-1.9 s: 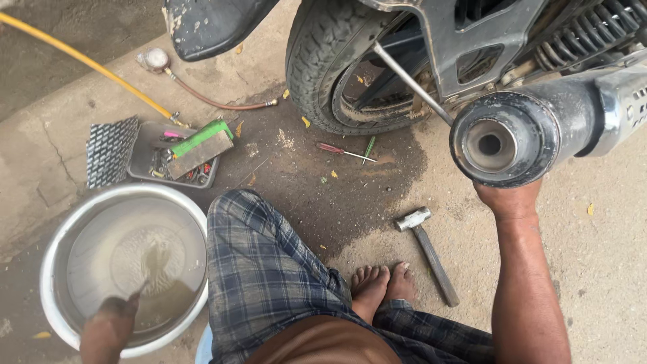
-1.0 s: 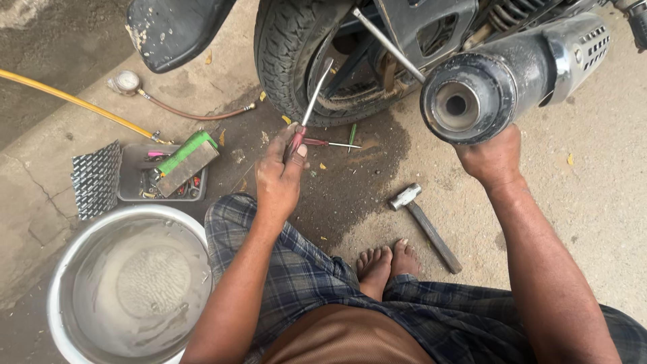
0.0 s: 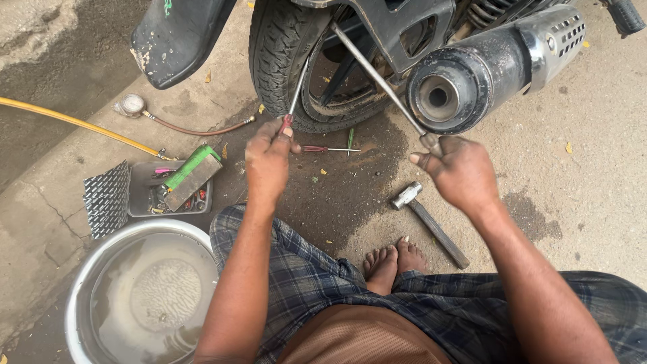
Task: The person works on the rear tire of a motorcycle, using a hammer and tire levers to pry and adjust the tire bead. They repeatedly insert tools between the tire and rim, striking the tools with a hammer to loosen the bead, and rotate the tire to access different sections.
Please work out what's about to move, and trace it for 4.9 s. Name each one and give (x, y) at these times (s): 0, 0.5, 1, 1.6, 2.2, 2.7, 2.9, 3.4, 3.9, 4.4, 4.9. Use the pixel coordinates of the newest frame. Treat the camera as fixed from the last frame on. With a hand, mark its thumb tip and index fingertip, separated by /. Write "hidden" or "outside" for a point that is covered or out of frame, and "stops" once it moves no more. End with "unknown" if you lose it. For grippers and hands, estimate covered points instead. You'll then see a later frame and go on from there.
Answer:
red-handled screwdriver-style tire lever: (293, 107) (292, 102) (295, 102) (292, 100) (292, 100) (292, 100) (292, 100) (289, 102) (314, 83) (317, 78) (332, 60)
long steel tire lever with brownish handle: (389, 93) (378, 99) (374, 108) (356, 93) (366, 81) (353, 78) (354, 92) (354, 92) (348, 91) (351, 88) (357, 96)
motorcycle rear wheel with black tire: (334, 61) (334, 61) (334, 61) (312, 70) (320, 59) (325, 60) (323, 52) stops
left hand: (284, 131)/(287, 119) (291, 119)/(297, 115) (251, 127)/(269, 96) (229, 11)/(242, 23) (231, 0)/outside outside (262, 56)/(256, 70) (298, 113)/(301, 118) (316, 102)/(318, 111) (322, 96)/(322, 104) (336, 83)/(331, 89)
right hand: (410, 159)/(438, 175) (394, 169)/(425, 181) (397, 174)/(424, 175) (397, 148)/(407, 149) (389, 111)/(399, 96) (353, 110)/(369, 112) (370, 115)/(386, 98) (367, 118)/(388, 96) (352, 126)/(384, 101) (351, 123)/(383, 94) (349, 120)/(362, 108)

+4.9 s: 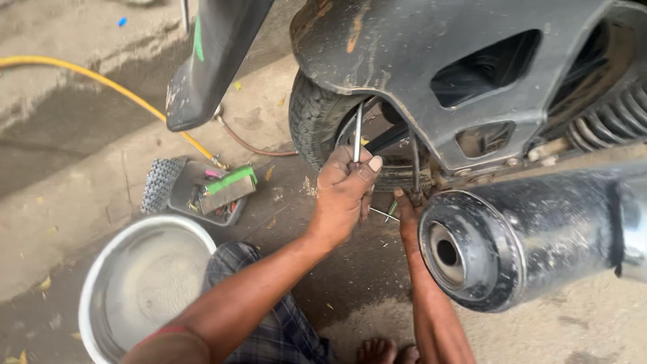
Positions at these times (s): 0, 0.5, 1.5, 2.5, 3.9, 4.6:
red-handled screwdriver-style tire lever: (357, 152) (340, 144) (315, 177) (279, 214) (371, 282) (382, 258)
long steel tire lever with brownish handle: (416, 167) (425, 155) (396, 180) (386, 213) (365, 217) (363, 240)
left hand: (375, 162)/(369, 165) (349, 140)/(340, 149) (324, 179)/(332, 169) (296, 221)/(297, 220) (405, 240)/(406, 230) (391, 242)/(394, 235)
right hand: (397, 190)/(417, 180) (410, 184)/(426, 172) (412, 249)/(437, 259) (384, 294)/(411, 310) (329, 276)/(338, 277) (362, 250)/(363, 254)

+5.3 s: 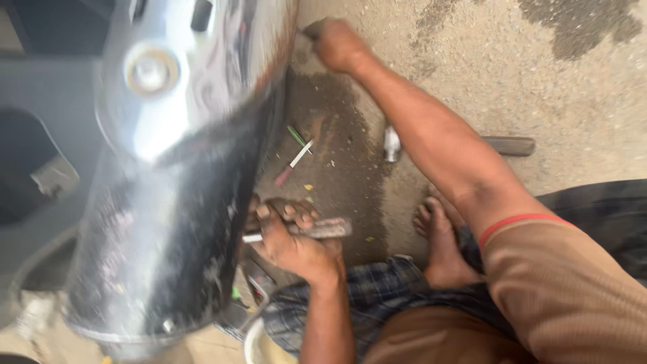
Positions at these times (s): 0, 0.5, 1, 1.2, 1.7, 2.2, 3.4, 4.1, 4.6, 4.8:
red-handled screwdriver-style tire lever: (308, 33) hidden hidden hidden hidden hidden (195, 229) (203, 220) (210, 222) (200, 235)
long steel tire lever with brownish handle: (253, 238) (339, 197) (268, 175) (264, 144) (239, 119) (225, 126) (205, 114) (215, 198) (230, 92) (226, 73)
left hand: (264, 211)/(260, 198) (297, 186)/(303, 185) (328, 151)/(324, 153) (326, 127)/(307, 121) (313, 104)/(306, 100) (314, 116)/(291, 100) (219, 246)/(193, 235) (211, 228)/(197, 218) (215, 219)/(224, 211) (193, 222)/(210, 225)
right hand: (314, 41)/(299, 29) outside (348, 61)/(355, 54) (347, 73)/(360, 78) (330, 120)/(326, 95) (294, 172)/(317, 124) (317, 152)/(338, 129) (303, 246)/(320, 219) (278, 100)/(274, 68) (276, 82)/(271, 59)

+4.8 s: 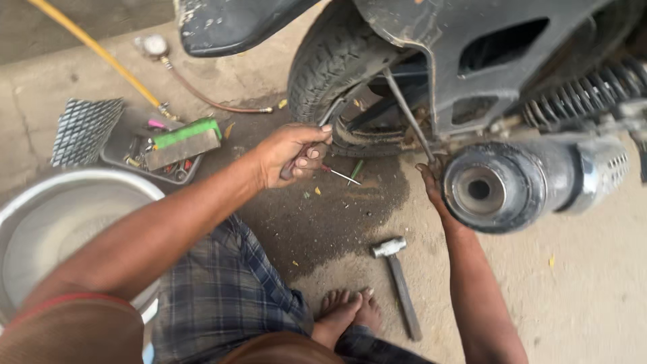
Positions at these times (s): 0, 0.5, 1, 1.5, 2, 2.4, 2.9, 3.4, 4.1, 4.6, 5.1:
red-handled screwdriver-style tire lever: (315, 133) (346, 126) (359, 112) (374, 89) (401, 77) (384, 87) (356, 101) (336, 159) (197, 189) (308, 124) (321, 99)
long steel tire lever with brownish handle: (414, 124) (410, 113) (404, 114) (409, 112) (413, 117) (408, 111) (405, 113) (411, 114) (412, 114) (412, 117) (406, 122)
left hand: (330, 128)/(328, 142) (352, 129)/(359, 141) (378, 111)/(369, 102) (392, 95)/(381, 82) (408, 100)/(397, 80) (377, 104)/(374, 88) (352, 125)/(346, 101) (316, 171)/(319, 157) (186, 210)/(187, 200) (306, 132)/(306, 121) (325, 112)/(321, 109)
right hand: (417, 163)/(431, 157) (412, 161)/(428, 152) (380, 171)/(392, 168) (379, 133)/(384, 126) (376, 131)/(386, 119) (379, 130)/(390, 116) (374, 135)/(386, 121) (377, 134)/(396, 118) (376, 143)/(391, 126) (377, 144)/(391, 126) (367, 147)/(373, 134)

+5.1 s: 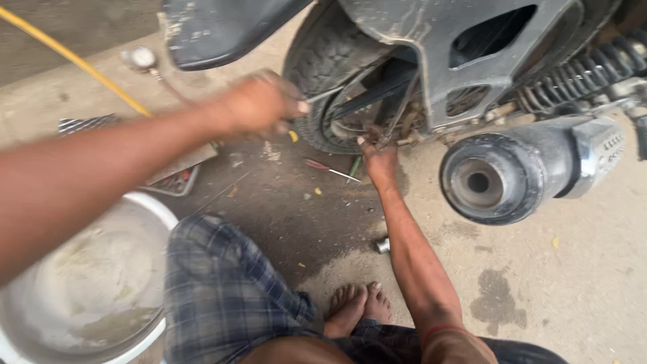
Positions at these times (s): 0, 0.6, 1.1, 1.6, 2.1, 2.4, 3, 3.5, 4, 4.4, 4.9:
red-handled screwdriver-style tire lever: (311, 100) (335, 86) (330, 83) (317, 105) (293, 121) (262, 131) (286, 123) (307, 133) (328, 130) (344, 130) (345, 119)
long steel tire lever with brownish handle: (398, 115) (398, 108) (397, 108) (395, 107) (394, 102) (397, 107) (393, 108) (388, 113) (393, 106) (398, 108) (399, 110)
left hand: (317, 113)/(313, 110) (346, 106)/(342, 113) (332, 94)/(340, 101) (319, 114)/(320, 117) (296, 127)/(313, 124) (268, 147)/(273, 125) (285, 128)/(300, 133) (310, 138)/(321, 133) (336, 136)/(341, 140) (356, 125)/(362, 130) (358, 117)/(352, 113)
right hand: (362, 143)/(366, 130) (362, 126)/(367, 115) (365, 124)/(371, 113) (370, 140)/(375, 141) (372, 146)/(381, 140) (388, 151)/(394, 151) (392, 153)/(402, 141) (388, 158)/(399, 144) (378, 153)/(388, 145) (377, 152)/(384, 142) (375, 150)/(371, 150)

